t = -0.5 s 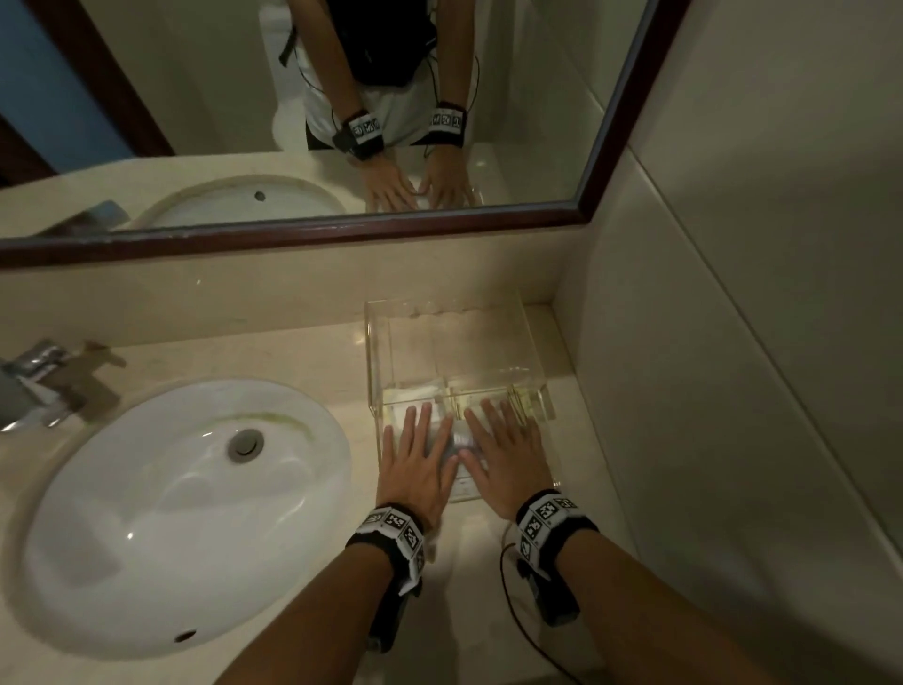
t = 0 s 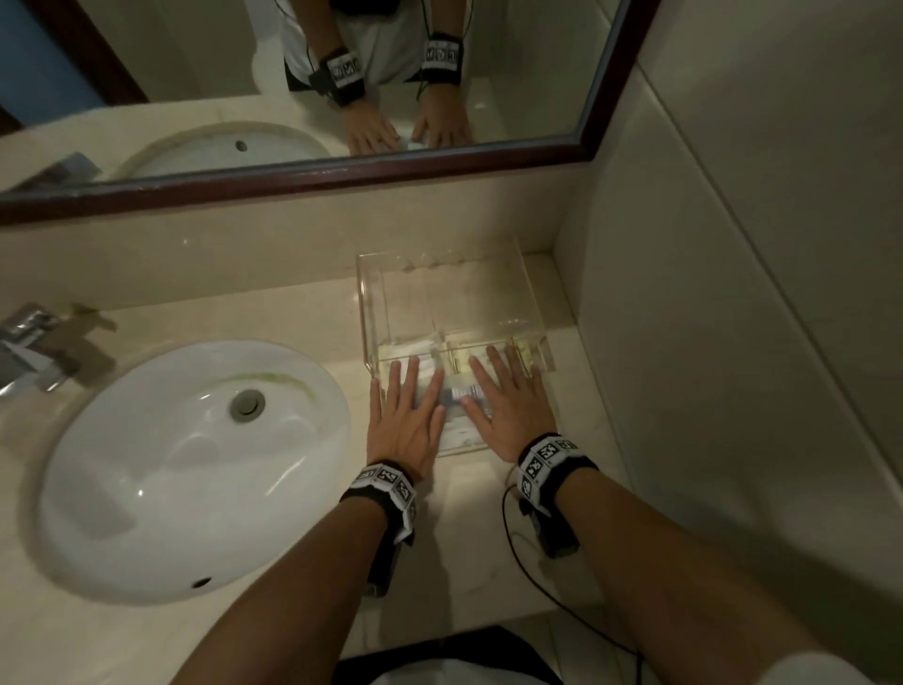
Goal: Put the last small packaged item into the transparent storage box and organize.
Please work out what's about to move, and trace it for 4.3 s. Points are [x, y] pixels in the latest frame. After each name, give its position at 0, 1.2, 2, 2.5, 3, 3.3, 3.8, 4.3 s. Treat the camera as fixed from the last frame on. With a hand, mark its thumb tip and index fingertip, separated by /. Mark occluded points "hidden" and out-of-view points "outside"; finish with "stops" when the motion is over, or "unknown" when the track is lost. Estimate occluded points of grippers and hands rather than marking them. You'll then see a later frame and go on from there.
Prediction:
clear acrylic drawer with packaged toiletries: [456, 395] [460, 389] [456, 354] [452, 336] [450, 331] [448, 324] [445, 307] [446, 303]
left hand: [441, 406]/[435, 365] [473, 451]/[452, 376] [454, 411]/[437, 357] [449, 397]/[435, 351] [447, 389]/[427, 363] [440, 387]/[424, 362] [440, 370]/[429, 339] [438, 359]/[426, 340]
right hand: [465, 395]/[473, 355] [475, 447]/[483, 367] [495, 414]/[493, 357] [498, 397]/[492, 339] [489, 392]/[492, 338] [486, 383]/[492, 337] [487, 361]/[491, 330] [494, 356]/[490, 326]

